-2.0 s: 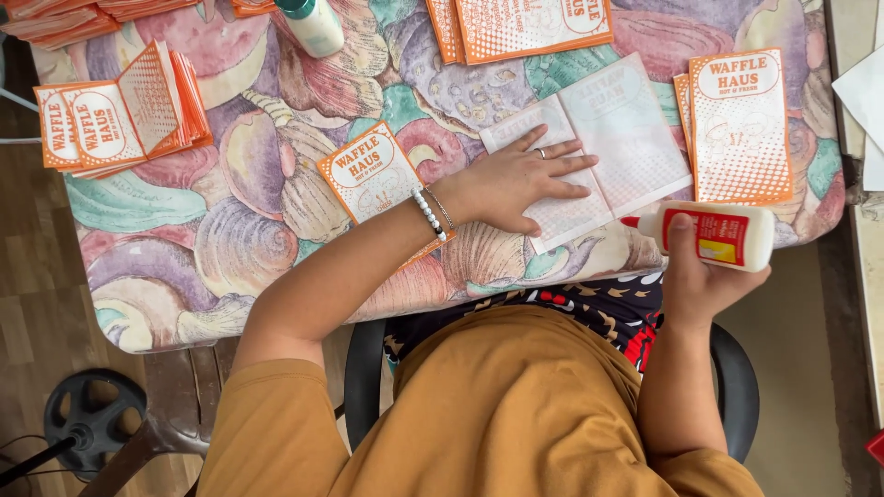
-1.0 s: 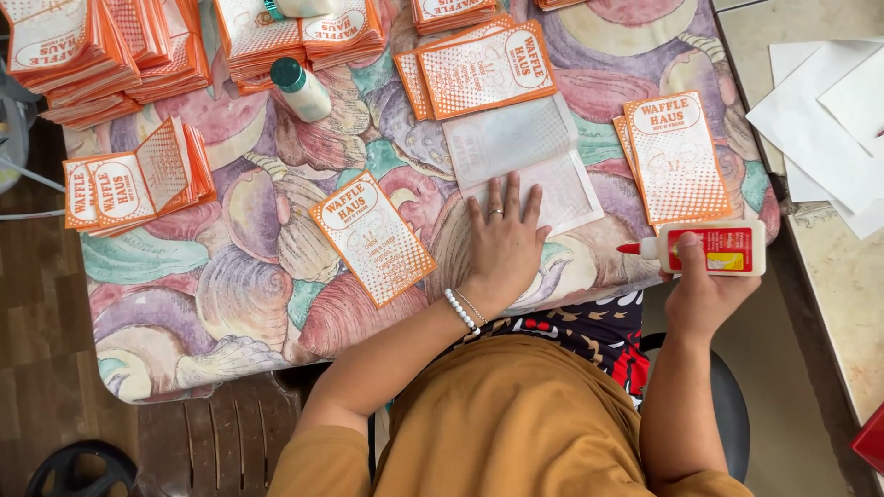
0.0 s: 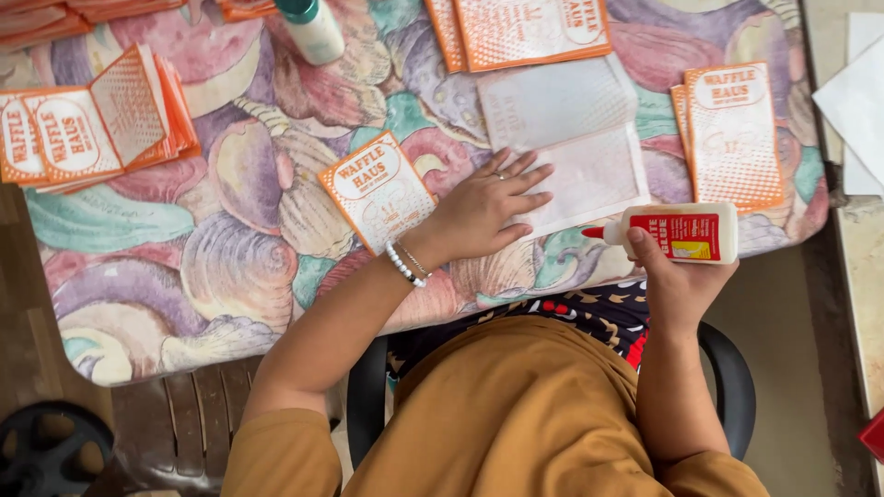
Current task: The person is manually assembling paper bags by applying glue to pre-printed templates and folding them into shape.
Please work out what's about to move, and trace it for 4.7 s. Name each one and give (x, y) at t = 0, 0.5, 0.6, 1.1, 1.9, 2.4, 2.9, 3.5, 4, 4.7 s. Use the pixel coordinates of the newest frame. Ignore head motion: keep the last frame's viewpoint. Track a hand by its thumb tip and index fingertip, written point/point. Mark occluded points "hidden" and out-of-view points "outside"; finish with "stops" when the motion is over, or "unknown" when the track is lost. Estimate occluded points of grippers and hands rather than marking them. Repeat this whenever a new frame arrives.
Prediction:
white glue bottle with red label: (671, 233) (597, 239) (600, 238) (603, 238) (636, 233) (637, 234) (642, 233) (681, 226) (698, 221) (728, 219)
right hand: (637, 222)/(658, 222) (562, 234)/(596, 219) (565, 234)/(598, 222) (569, 221)/(597, 231) (607, 218)/(648, 226) (610, 217)/(643, 226) (615, 215)/(648, 220) (655, 207)/(683, 224) (672, 199)/(698, 222) (697, 200)/(739, 226)

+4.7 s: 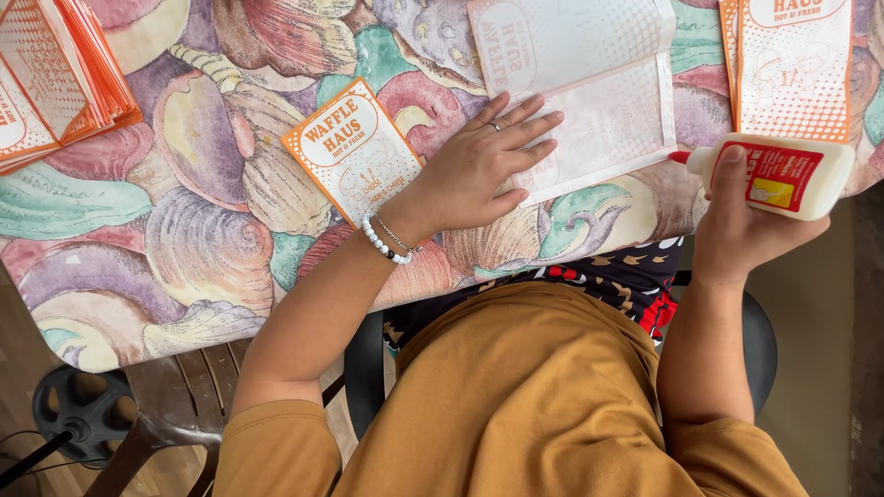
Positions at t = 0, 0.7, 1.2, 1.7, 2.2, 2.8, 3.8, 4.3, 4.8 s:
white glue bottle with red label: (773, 175) (850, 197) outside outside stops
orange and white Waffle Haus paper bag template: (577, 81) (577, 81) (597, 90) (650, 150) (675, 145) (622, 135) (658, 217) (665, 217) (669, 229)
left hand: (523, 192)/(554, 147) (526, 179)/(553, 148) (549, 117)/(481, 8) (536, 140)/(577, 75) (633, 136)/(626, 94) (558, 159)/(558, 137) (633, 193)/(631, 160) (636, 214)/(642, 198) (637, 219)/(634, 205)
right hand: (737, 152)/(787, 184) (834, 167)/outside outside outside outside outside (665, 216)/outside (737, 205)/outside (766, 208)/outside

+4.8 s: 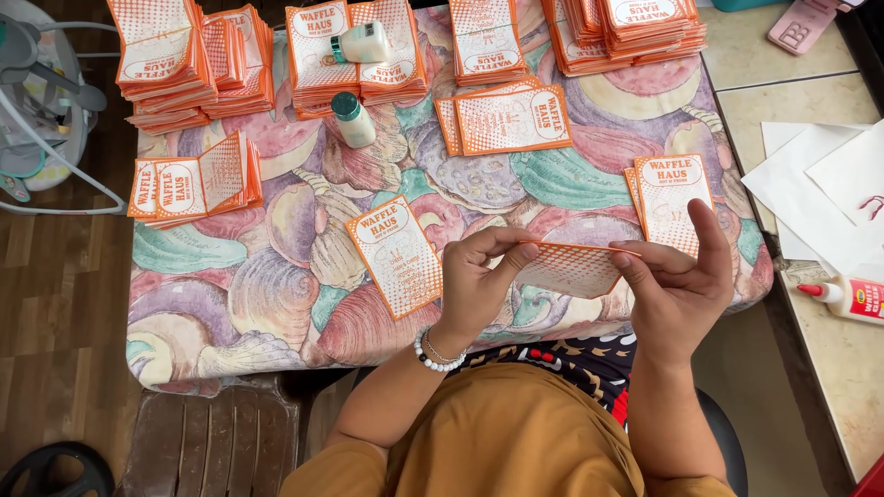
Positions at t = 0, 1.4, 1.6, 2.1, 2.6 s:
left hand: (537, 247)/(537, 241) (528, 241)/(530, 237) (509, 237)/(510, 233) (501, 243)/(499, 239) (493, 236)/(496, 235)
right hand: (619, 255)/(697, 204) (606, 283)/(620, 209) (636, 265)/(667, 219) (642, 256)/(682, 224) (620, 234)/(641, 210)

